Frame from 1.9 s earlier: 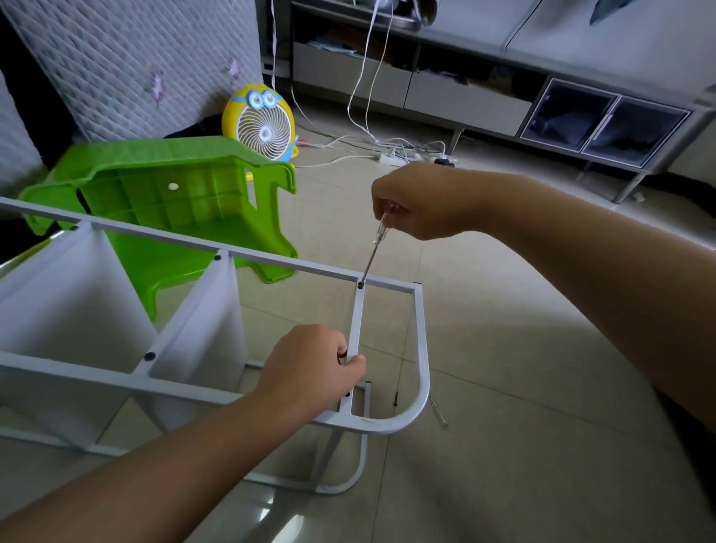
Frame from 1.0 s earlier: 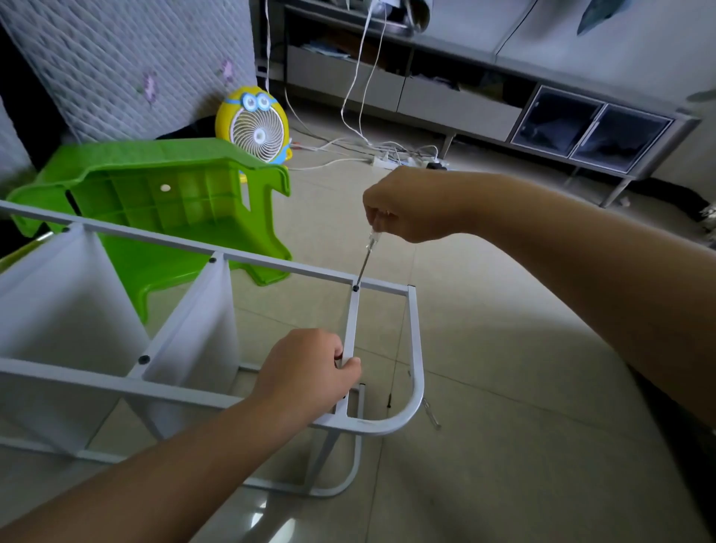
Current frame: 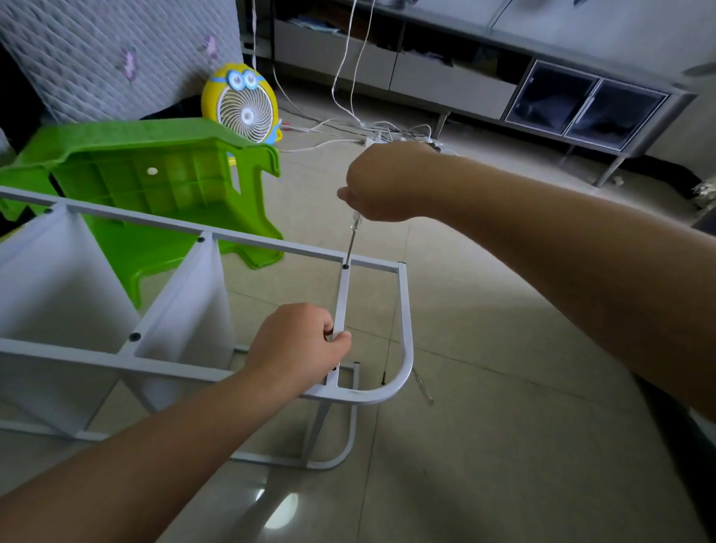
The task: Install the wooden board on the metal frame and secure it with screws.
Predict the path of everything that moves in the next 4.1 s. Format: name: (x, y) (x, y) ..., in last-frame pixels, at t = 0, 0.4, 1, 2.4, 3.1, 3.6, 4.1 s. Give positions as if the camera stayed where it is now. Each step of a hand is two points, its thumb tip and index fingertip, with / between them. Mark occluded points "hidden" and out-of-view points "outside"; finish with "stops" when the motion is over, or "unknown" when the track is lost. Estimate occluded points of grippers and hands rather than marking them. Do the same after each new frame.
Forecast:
white metal-frame shelf with boards: (179, 330) (178, 329) (177, 329) (216, 305) (219, 304) (202, 316) (190, 327)
clear-handled screwdriver: (356, 224) (364, 227) (358, 226) (434, 398) (445, 416) stops
small black screw: (384, 378) (384, 378) (384, 378) (384, 378) (407, 355) (427, 335) (409, 293)
left hand: (345, 320)/(320, 341) (343, 321)/(322, 339) (344, 320)/(321, 344) (344, 282)/(334, 297) (342, 282)/(330, 301) (349, 301)/(335, 317) (353, 350)/(329, 361)
right hand: (336, 183)/(371, 195) (367, 206)/(366, 202) (360, 196)/(376, 211) (439, 399)/(439, 401) (396, 388)/(389, 385) (432, 336)/(422, 336) (421, 287)/(401, 284)

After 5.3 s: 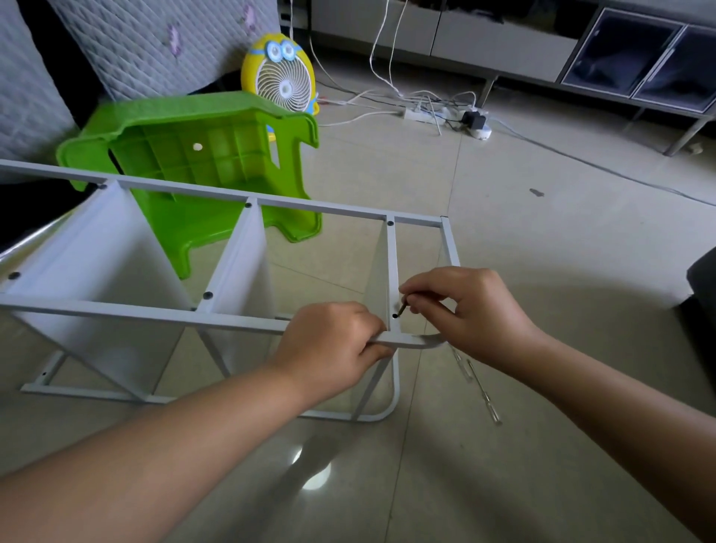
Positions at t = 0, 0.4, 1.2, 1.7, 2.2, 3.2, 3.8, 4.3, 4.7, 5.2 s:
white metal-frame shelf with boards: (229, 297) (228, 299) (221, 295) (221, 299) (221, 300) (223, 300) (222, 301) (222, 300) (244, 289) (257, 287)
left hand: (391, 351)/(362, 354) (392, 344)/(353, 349) (355, 335)/(339, 332) (360, 338)/(347, 335) (360, 340)/(345, 339) (361, 338)/(340, 339) (360, 338)/(341, 337) (358, 338)/(340, 338) (414, 269)/(400, 258) (396, 270)/(395, 246)
right hand: (410, 295)/(396, 293) (405, 304)/(395, 302) (430, 308)/(402, 314) (381, 296)/(387, 299) (431, 328)/(416, 326) (372, 302)/(404, 320) (410, 323)/(410, 317) (417, 322)/(412, 322) (496, 342)/(499, 345) (492, 411)/(490, 412)

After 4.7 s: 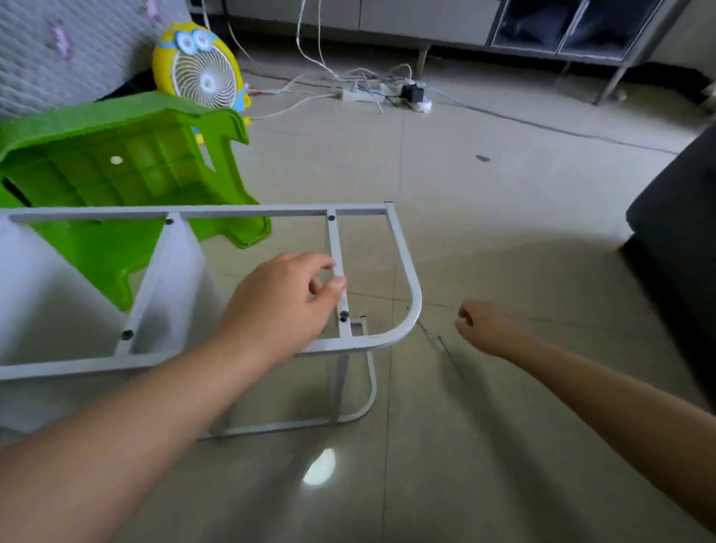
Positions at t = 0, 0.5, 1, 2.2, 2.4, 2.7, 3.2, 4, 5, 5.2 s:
white metal-frame shelf with boards: (168, 319) (186, 312) (179, 314) (159, 335) (160, 334) (160, 332) (158, 331) (159, 319) (151, 326) (150, 322)
clear-handled screwdriver: (453, 362) (458, 376) (483, 256) (377, 265) (374, 261) (361, 257) (351, 254) (354, 271) stops
left hand: (355, 264)/(343, 253) (341, 265)/(337, 240) (361, 287)/(340, 274) (340, 345)/(337, 337) (345, 344)/(337, 339) (340, 344)/(339, 344) (324, 346)/(317, 351) (308, 335)/(312, 325) (301, 346)/(310, 331) (306, 354)/(308, 339)
right hand: (459, 317)/(463, 318) (467, 382)/(466, 383) (492, 246)/(487, 244) (389, 193)/(385, 209) (377, 197)/(380, 211) (334, 199)/(365, 203) (325, 220)/(359, 218) (344, 252)/(372, 246) (326, 235)/(380, 236) (318, 218)/(366, 228)

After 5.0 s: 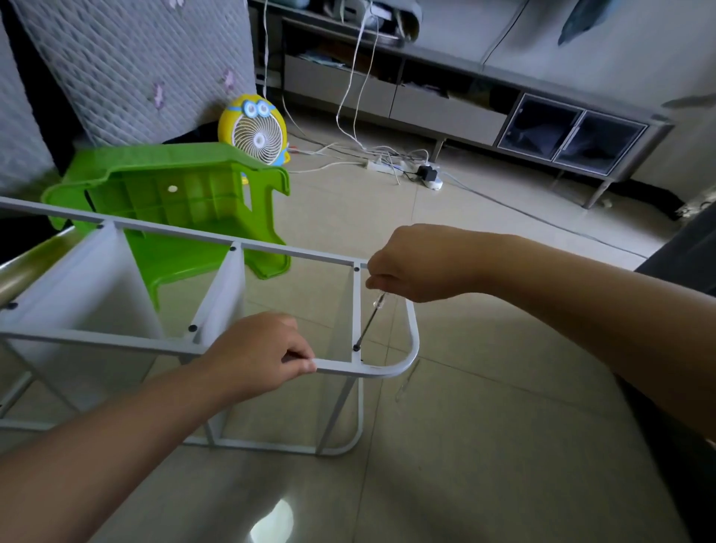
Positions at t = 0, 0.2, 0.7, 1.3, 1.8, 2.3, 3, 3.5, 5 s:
white metal-frame shelf with boards: (213, 322) (215, 319) (213, 323) (207, 323) (208, 327) (211, 334) (213, 323) (215, 323) (241, 297)
clear-handled screwdriver: (378, 303) (375, 304) (366, 302) (376, 302) (372, 303) (368, 318) (364, 331) (382, 315) (431, 397)
left hand: (321, 357)/(325, 350) (326, 362)/(322, 356) (322, 356)/(324, 349) (321, 356)/(325, 349) (319, 356)/(324, 347) (326, 361)/(324, 353) (328, 349)/(327, 347) (322, 351)/(318, 349) (375, 291)/(372, 277)
right hand: (358, 276)/(396, 283) (354, 264)/(387, 275) (354, 272)/(382, 279) (368, 281)/(375, 287) (361, 295)/(365, 284) (349, 300)/(388, 297) (369, 295)/(384, 302) (379, 295)/(395, 301) (435, 388)/(436, 392)

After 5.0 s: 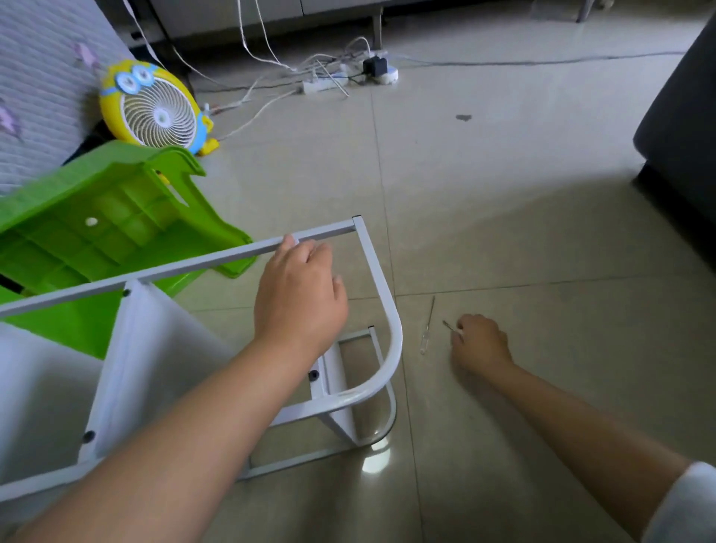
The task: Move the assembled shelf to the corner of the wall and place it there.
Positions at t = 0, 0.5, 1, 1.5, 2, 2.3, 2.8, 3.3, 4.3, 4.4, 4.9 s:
white metal-frame shelf with boards: (151, 358) (134, 400) (5, 359) outside hidden hidden hidden hidden outside outside outside
clear-handled screwdriver: (459, 334) (474, 348) (474, 348) (474, 348) hidden hidden hidden hidden hidden hidden hidden
left hand: (329, 267)/(323, 246) (388, 305)/(361, 264) (216, 181)/(200, 153) unknown
right hand: (459, 326)/(462, 329) (415, 303)/(409, 305) (351, 311)/(350, 330) (304, 127)/(297, 167) unknown

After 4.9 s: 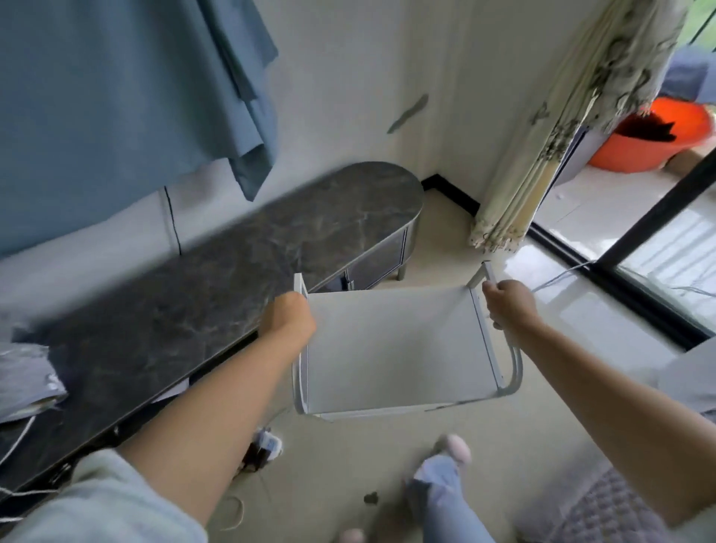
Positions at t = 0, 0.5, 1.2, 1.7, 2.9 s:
white metal-frame shelf with boards: (397, 349) (478, 198) (486, 136) (463, 128) (437, 126)
left hand: (291, 312)/(293, 308) (398, 187)/(394, 194) (436, 137)/(434, 145) (429, 133)/(424, 140) (414, 139)/(396, 131)
right hand: (489, 281)/(488, 305) (529, 147)/(530, 159) (513, 98)/(519, 110) (487, 101)/(490, 108) (461, 109)/(461, 114)

